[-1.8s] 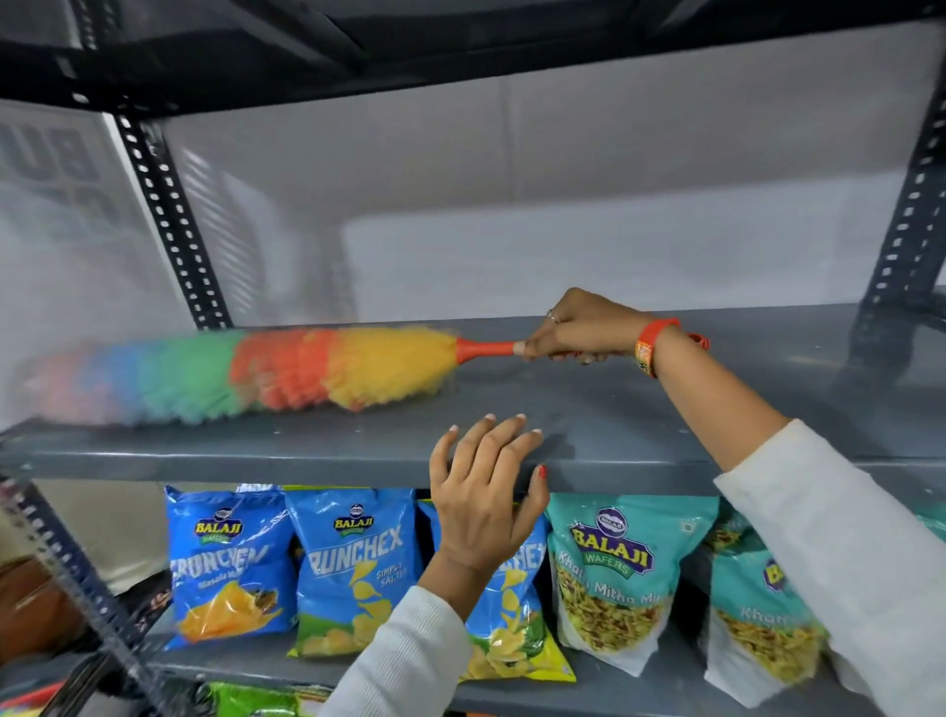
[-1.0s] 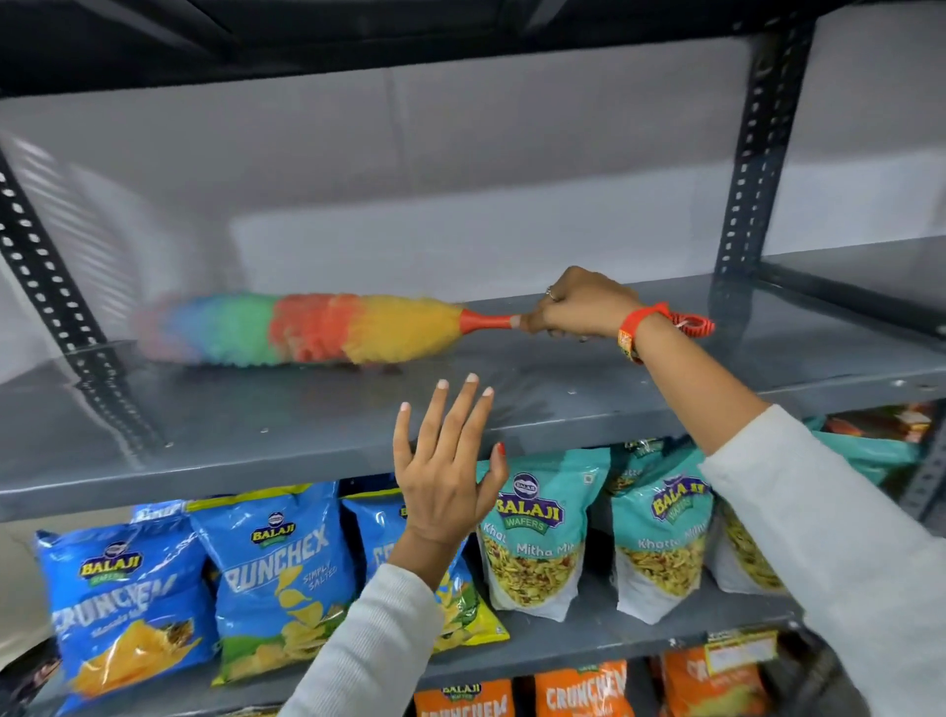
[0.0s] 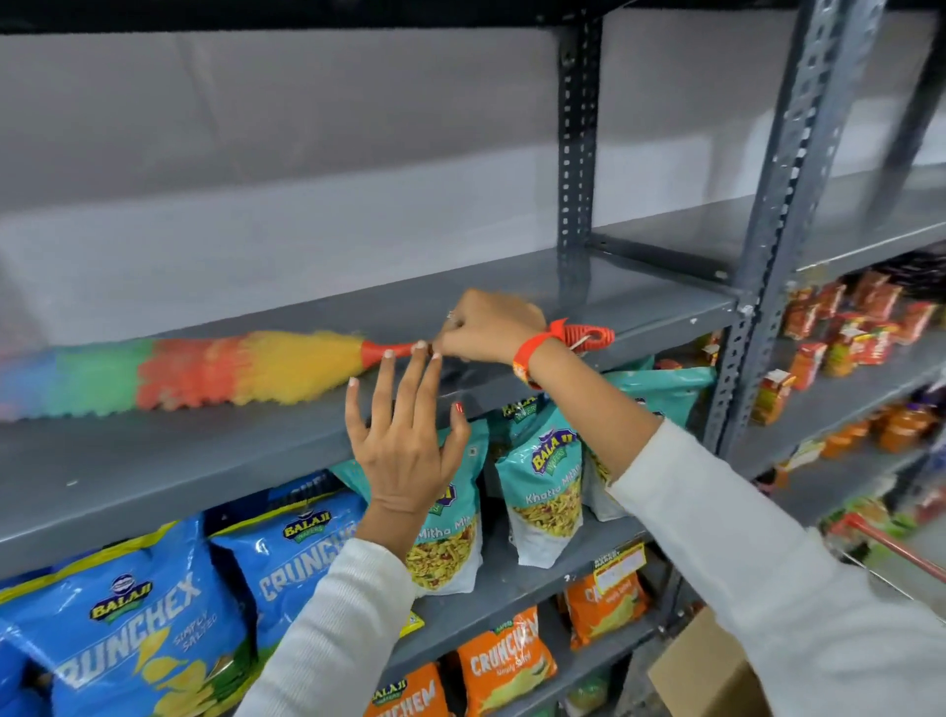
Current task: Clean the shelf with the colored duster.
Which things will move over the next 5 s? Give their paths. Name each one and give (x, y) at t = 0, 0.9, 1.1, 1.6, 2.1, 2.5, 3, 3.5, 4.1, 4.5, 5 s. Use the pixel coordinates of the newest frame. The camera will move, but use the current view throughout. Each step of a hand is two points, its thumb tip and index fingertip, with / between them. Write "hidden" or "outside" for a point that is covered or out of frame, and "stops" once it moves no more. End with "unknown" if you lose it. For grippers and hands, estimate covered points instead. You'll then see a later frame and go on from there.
rainbow duster with red handle: (293, 367) (641, 288) (698, 282) (688, 275) (702, 280) (529, 278) outside (82, 397) (509, 312) (724, 285) (723, 307)
left hand: (449, 391)/(428, 349) (613, 372)/(565, 340) (612, 371)/(565, 342) (639, 374)/(592, 337) (642, 379)/(596, 341) (596, 382)/(562, 332) (170, 478)/(119, 433) (155, 490)/(122, 448) (529, 401)/(508, 361) (611, 375)/(579, 338) (657, 422)/(641, 365)
right hand: (434, 341)/(470, 357) (751, 315)/(795, 322) (781, 291)/(854, 317) (776, 291)/(840, 317) (802, 303)/(854, 324) (638, 297)/(669, 309) (179, 383)/(228, 381) (211, 373)/(257, 370) (600, 323)/(651, 320) (829, 312)/(883, 336) (822, 387)/(847, 410)

